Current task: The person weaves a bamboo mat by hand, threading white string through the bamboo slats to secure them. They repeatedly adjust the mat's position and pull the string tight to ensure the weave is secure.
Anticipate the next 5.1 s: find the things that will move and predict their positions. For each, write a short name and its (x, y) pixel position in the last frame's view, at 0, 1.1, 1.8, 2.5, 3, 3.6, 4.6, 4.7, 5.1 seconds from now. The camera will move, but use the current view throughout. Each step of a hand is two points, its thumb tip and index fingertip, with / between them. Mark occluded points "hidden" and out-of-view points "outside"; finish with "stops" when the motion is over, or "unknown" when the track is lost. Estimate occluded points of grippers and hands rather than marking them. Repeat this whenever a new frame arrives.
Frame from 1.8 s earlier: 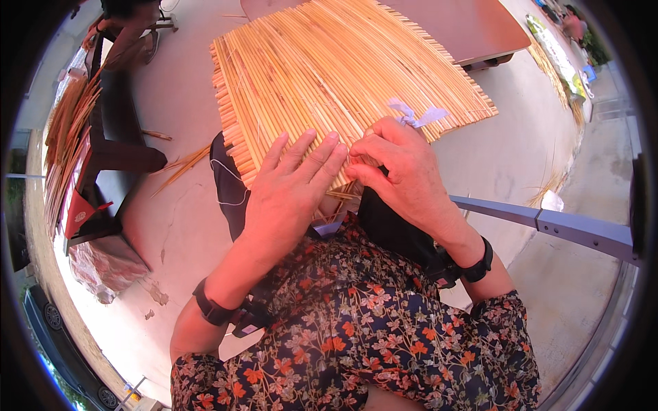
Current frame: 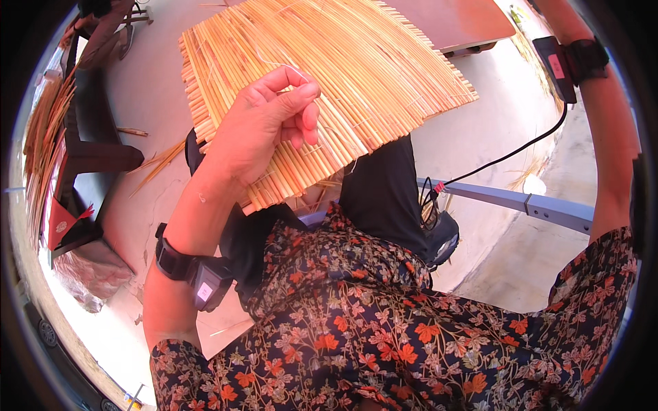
bamboo slat mat: (319, 72) (295, 83) (288, 86) (290, 86) (291, 84) (284, 93) (283, 107) stops
white string: (324, 101) (255, 138) (256, 136) (262, 140) (266, 137) (269, 137) (267, 144) stops
sewing needle: hidden hidden hidden hidden hidden (319, 110) (315, 165) stops
left hand: (314, 83)/(315, 96) (171, 159)/(168, 183) (270, 185)/(278, 156) (276, 193)/(292, 155) (280, 189)/(297, 153) (272, 194)/(293, 159) (272, 199)/(289, 168) stops
right hand: outside (324, 107)/(326, 117) (321, 98)/(325, 108) (316, 100)/(324, 111) (315, 99)/(317, 111) (327, 104)/(329, 104) (340, 163)/(326, 159) (339, 163)/(325, 159) (336, 158)/(323, 156)

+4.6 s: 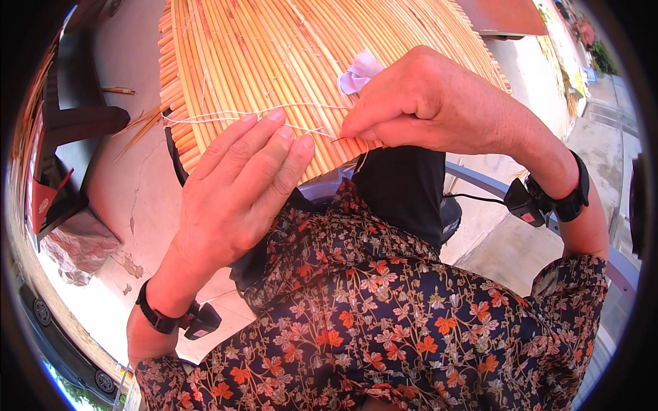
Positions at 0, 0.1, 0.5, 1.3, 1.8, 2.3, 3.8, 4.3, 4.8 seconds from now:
bamboo slat mat: (303, 60) (303, 60) (303, 59) (285, 15) hidden hidden hidden (320, 17) (301, 70)
white string: (278, 107) (278, 107) (278, 107) (236, 63) hidden hidden hidden (286, 56) (262, 116)
sewing needle: (338, 139) (338, 139) (335, 141) (343, 89) hidden hidden hidden (413, 138) (332, 183)
left hand: (278, 178)/(304, 140) (277, 178)/(303, 140) (279, 178)/(304, 141) (247, 126)/(306, 81) unknown
right hand: (371, 141)/(355, 134) (371, 141)/(354, 133) (370, 134)/(351, 129) (360, 67)/(355, 70) unknown

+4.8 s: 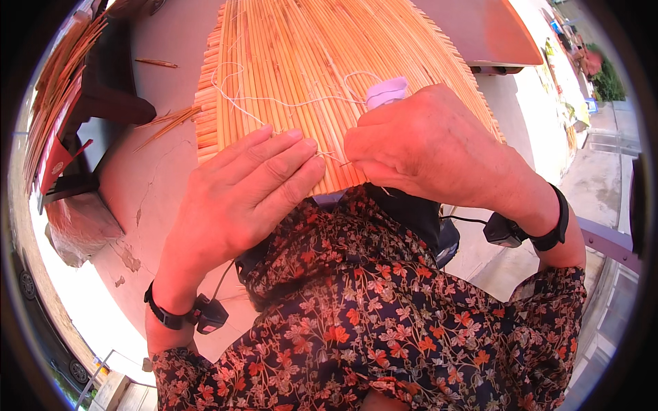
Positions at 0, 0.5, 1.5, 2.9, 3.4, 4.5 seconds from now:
bamboo slat mat: (329, 72) (329, 32) outside (368, 34) (371, 31) (344, 47)
white string: (293, 104) (330, 23) (421, 24) stops
sewing needle: (347, 163) (359, 68) hidden hidden hidden (355, 117)
left hand: (284, 189)/(313, 162) (255, 99)/(305, 57) (258, 59)/(308, 25) (289, 138)/(310, 121) (290, 139)/(311, 123) (298, 139)/(327, 111)
right hand: (370, 165)/(365, 152) (390, 60)/(373, 62) (421, 85)/(395, 31) (399, 51)/(398, 46) (402, 55)/(402, 48) (422, 55)/(420, 48)

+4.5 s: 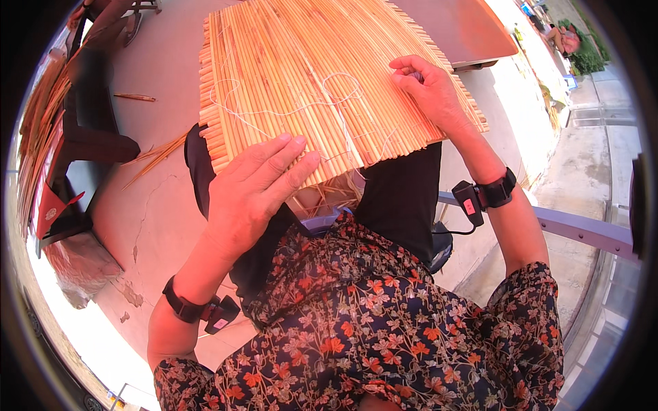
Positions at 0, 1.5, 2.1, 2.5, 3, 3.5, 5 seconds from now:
bamboo slat mat: (319, 82) (330, 67) (330, 63) (300, 64) outside (356, 41) (249, 272)
white string: (293, 111) (303, 117) (302, 112) hidden hidden hidden (217, 337)
sewing needle: (337, 155) hidden hidden (313, 86) hidden hidden hidden
left hand: (286, 182)/(310, 153) (284, 190)/(304, 162) (283, 184)/(306, 159) (226, 126)/(264, 82) (170, 11)/outside (167, 87)/(241, 19) outside
right hand: (395, 76)/(392, 68) (334, 167)/(338, 159) (330, 161)/(337, 153) (345, 73)/(342, 83) outside (321, 4)/(322, 34) (362, 226)/(328, 219)

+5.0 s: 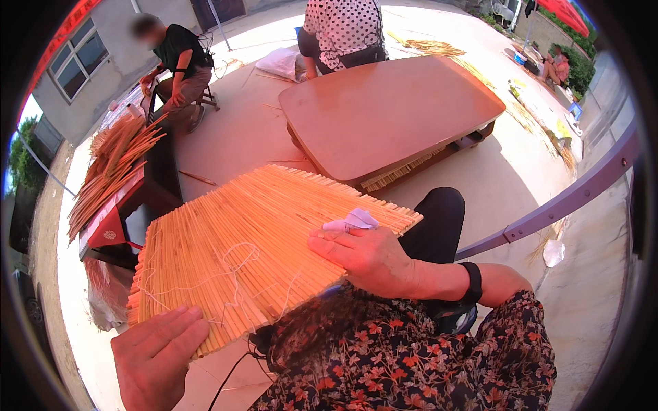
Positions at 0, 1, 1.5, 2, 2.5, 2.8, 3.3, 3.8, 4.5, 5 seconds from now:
bamboo slat mat: (257, 247) (307, 222) (289, 208) (272, 194) (274, 192) (274, 195) (270, 195) (261, 191) (277, 197) (275, 197)
white string: (226, 272) (226, 272) (267, 177) (269, 170) hidden hidden hidden hidden hidden hidden
left hand: (188, 346)/(197, 324) (257, 206)/(281, 197) (256, 198)/(282, 186) (257, 184)/(273, 179) (262, 181)/(278, 177) (264, 183)/(279, 179) (262, 183)/(277, 182) (255, 180)/(270, 180) (260, 177)/(270, 177) (264, 181)/(271, 183)
right hand: (344, 256)/(314, 242) (353, 262)/(356, 245) (314, 183)/(306, 179) (307, 177)/(308, 178) (305, 167)/(302, 173) (302, 173)/(301, 179) (304, 181)/(302, 184) (304, 180)/(300, 184) (293, 199)/(307, 174) (289, 196)/(299, 174)

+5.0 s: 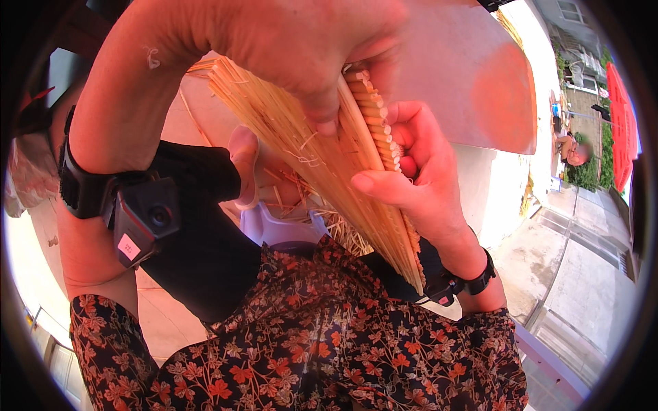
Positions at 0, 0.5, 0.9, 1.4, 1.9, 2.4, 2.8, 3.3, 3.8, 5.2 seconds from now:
bamboo slat mat: (329, 162) (336, 172) (293, 206) (292, 223) (387, 152) (380, 178) (366, 179) (366, 186) (370, 189) (364, 184)
left hand: (345, 149)/(345, 145) (266, 117)/(318, 114) (204, 204)/(249, 182) (167, 406)/(193, 410) (313, 243)/(339, 230) (301, 247)/(342, 223) (273, 260)/(308, 259) (289, 274)/(308, 270) (304, 276)/(330, 256) (295, 276)/(325, 263)
right hand: (353, 175)/(371, 120) (330, 210)/(367, 107) (329, 251)/(331, 223) (340, 225)/(324, 204) (431, 194)/(430, 176) (372, 281)/(378, 268) (357, 267)/(346, 265) (383, 264)/(368, 254) (385, 251)/(374, 262) (353, 281)/(330, 271)

